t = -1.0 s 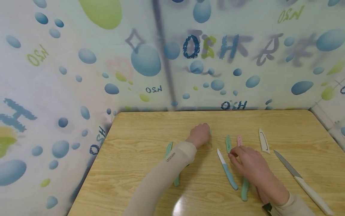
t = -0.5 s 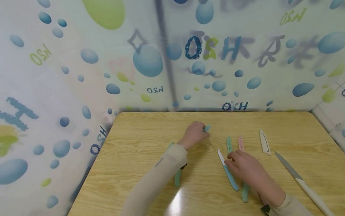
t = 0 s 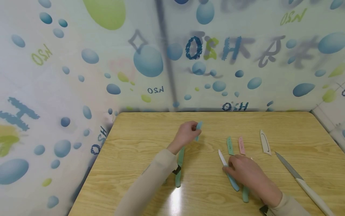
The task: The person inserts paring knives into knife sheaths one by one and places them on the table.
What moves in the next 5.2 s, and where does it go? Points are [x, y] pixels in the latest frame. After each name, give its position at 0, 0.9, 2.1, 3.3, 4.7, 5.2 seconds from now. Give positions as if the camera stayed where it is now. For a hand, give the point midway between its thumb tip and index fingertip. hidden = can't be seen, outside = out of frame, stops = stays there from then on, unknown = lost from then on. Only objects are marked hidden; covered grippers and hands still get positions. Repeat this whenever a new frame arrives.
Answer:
light blue knife sheath: [198, 131] [196, 131] [192, 133] [190, 136] [193, 139] [194, 140]
blue-handled paring knife: [227, 170] [226, 168] [223, 154] [220, 156] stops
left hand: [198, 128] [195, 128] [191, 128] [187, 133] [191, 136] [191, 136]
right hand: [223, 169] [223, 171] [219, 154] [213, 157] stops

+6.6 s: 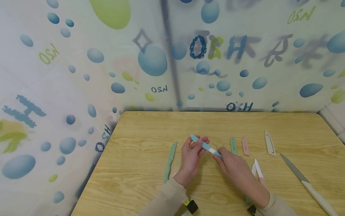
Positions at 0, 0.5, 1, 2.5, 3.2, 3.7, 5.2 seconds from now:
light blue knife sheath: [201, 142] [202, 143] [203, 144] [197, 143] [196, 150] [195, 153] [195, 154]
blue-handled paring knife: [218, 154] [217, 154] [216, 154] [197, 160] [195, 164] [195, 166] [194, 169]
left hand: [198, 138] [199, 139] [200, 140] [196, 137] [194, 144] [194, 147] [183, 137]
right hand: [213, 156] [212, 157] [211, 156] [217, 153] [221, 155] [220, 156] [230, 141]

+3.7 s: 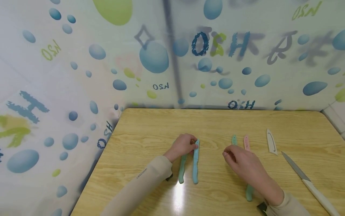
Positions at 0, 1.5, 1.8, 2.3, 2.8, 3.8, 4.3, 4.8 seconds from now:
mint green knife sheath: [234, 141] [234, 144] [231, 142] [218, 143] [220, 146] [220, 138] [201, 131] [188, 132]
green-handled paring knife: [250, 192] [250, 192] [250, 192] [250, 192] [250, 192] [250, 192] [250, 192] [251, 180]
left hand: [195, 145] [184, 135] [180, 137] [183, 136] [209, 133] [214, 139] [201, 126] [186, 127]
right hand: [221, 154] [232, 139] [229, 142] [216, 143] [234, 140] [241, 146] [247, 169] [245, 174]

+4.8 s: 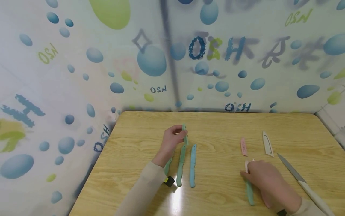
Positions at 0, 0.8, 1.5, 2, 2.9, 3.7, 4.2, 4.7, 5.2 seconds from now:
mint green knife sheath: [185, 134] [183, 136] [185, 137] [186, 139] [190, 139] [192, 140] stops
green-handled paring knife: [249, 182] [242, 177] [235, 162] [230, 157] [224, 159] [222, 158] [221, 158] stops
left hand: [183, 129] [180, 130] [182, 132] [182, 133] [186, 133] [187, 133] [188, 134] stops
right hand: [243, 176] [238, 178] [231, 163] [224, 157] [218, 160] [216, 160] stops

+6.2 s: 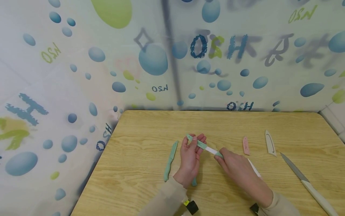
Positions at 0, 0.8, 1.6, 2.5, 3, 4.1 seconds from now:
mint green knife sheath: [197, 142] [198, 142] [200, 143] [202, 144] stops
left hand: [193, 135] [194, 136] [196, 137] [198, 139] stops

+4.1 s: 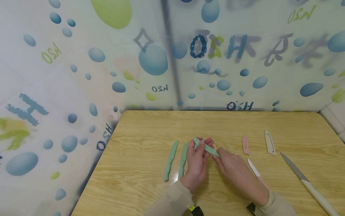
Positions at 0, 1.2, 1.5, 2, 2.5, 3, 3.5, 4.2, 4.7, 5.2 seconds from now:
mint green knife sheath: [204, 145] [204, 144] [202, 143] [206, 147] [209, 153] stops
green-handled paring knife: [217, 154] [213, 157] [210, 159] [208, 164] [209, 168] stops
pink knife sheath: [246, 145] [246, 145] [246, 145] [246, 145] [246, 145] [246, 145] [246, 145] [243, 141] [229, 144] [230, 148]
left hand: [200, 139] [200, 137] [199, 138] [204, 141] [206, 145] [206, 148] [205, 142] [184, 136] [182, 138] [216, 138]
right hand: [212, 157] [212, 159] [221, 155] [231, 153] [231, 153] [235, 153] [246, 147] [242, 143] [229, 145] [239, 145]

